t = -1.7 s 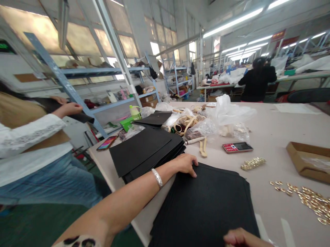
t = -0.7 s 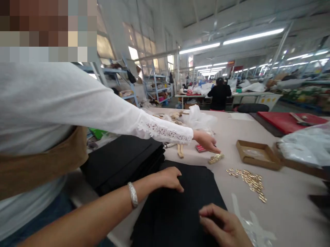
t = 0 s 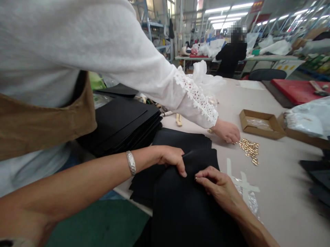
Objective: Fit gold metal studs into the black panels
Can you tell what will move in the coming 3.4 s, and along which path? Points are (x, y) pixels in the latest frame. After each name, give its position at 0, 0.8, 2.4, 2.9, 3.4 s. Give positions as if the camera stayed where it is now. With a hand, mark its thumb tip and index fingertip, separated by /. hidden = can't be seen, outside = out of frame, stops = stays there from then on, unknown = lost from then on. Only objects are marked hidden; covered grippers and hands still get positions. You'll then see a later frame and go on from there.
black panel: (188, 202) (190, 199) hidden hidden (177, 220)
left hand: (184, 177)/(187, 173) (191, 185)/(191, 180) unknown

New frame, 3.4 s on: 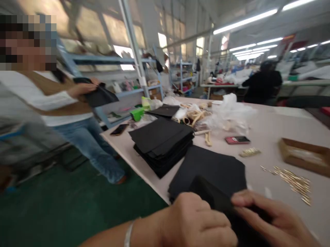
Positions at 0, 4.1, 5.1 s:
black panel: (227, 216) outside hidden
left hand: outside/(235, 245) (213, 178)/(238, 185) (210, 158)/(210, 152)

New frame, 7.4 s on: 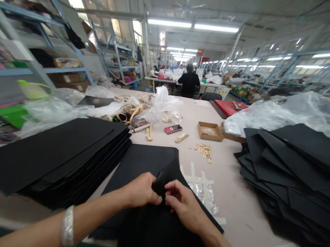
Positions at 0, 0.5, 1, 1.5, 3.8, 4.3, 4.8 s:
black panel: (165, 216) (164, 221) (138, 217) (110, 212) (233, 245) (292, 203) (232, 126)
left hand: (160, 202)/(163, 198) (169, 223)/(173, 224) unknown
right hand: (168, 195)/(167, 188) (192, 149)/(193, 148) (190, 149)/(190, 147) (195, 161)/(192, 160) outside/(248, 233) outside/(323, 200) unknown

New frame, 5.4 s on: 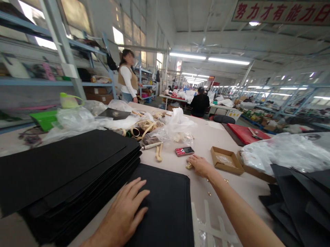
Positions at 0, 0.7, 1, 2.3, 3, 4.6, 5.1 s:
left hand: (145, 205)/(150, 192) (188, 155)/(190, 158) (188, 154)/(191, 159) unknown
right hand: (189, 165)/(188, 160) (186, 162)/(187, 160) (188, 161)/(186, 162) (186, 158)/(186, 161) (206, 155)/(203, 162) (190, 156)/(187, 163) (190, 158)/(189, 163)

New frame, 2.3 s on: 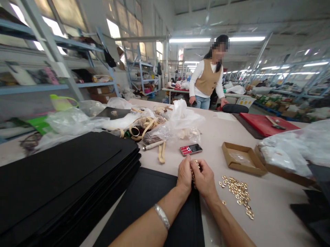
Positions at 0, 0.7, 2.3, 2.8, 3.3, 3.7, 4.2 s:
strip of gold studs: (194, 173) (203, 167) (197, 170) (195, 170) (192, 172) (199, 182) (199, 182)
right hand: (194, 161)/(193, 164) (219, 155)/(215, 164) (198, 160)/(195, 167) (199, 160)/(198, 165) (195, 170)/(197, 174) (201, 172)/(193, 165) outside

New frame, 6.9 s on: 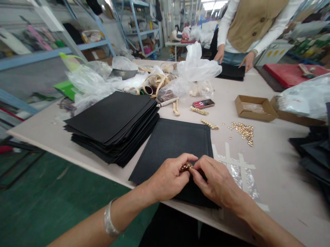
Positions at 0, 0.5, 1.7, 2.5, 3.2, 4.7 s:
black panel: (175, 152) (175, 152) (188, 185) (194, 187) (192, 188) (198, 236)
small gold stud: (190, 167) (197, 151) (194, 163) (189, 165) hidden (199, 231)
left hand: (190, 173)/(200, 162) (179, 136)/(181, 127) (187, 153)/(182, 149) (185, 167)/(183, 162) (192, 179)/(189, 176) outside/(195, 243)
right hand: (194, 171)/(194, 172) (199, 152)/(195, 150) (197, 162)/(194, 163) (192, 166)/(191, 166) (205, 167)/(201, 162) (206, 230)/(204, 230)

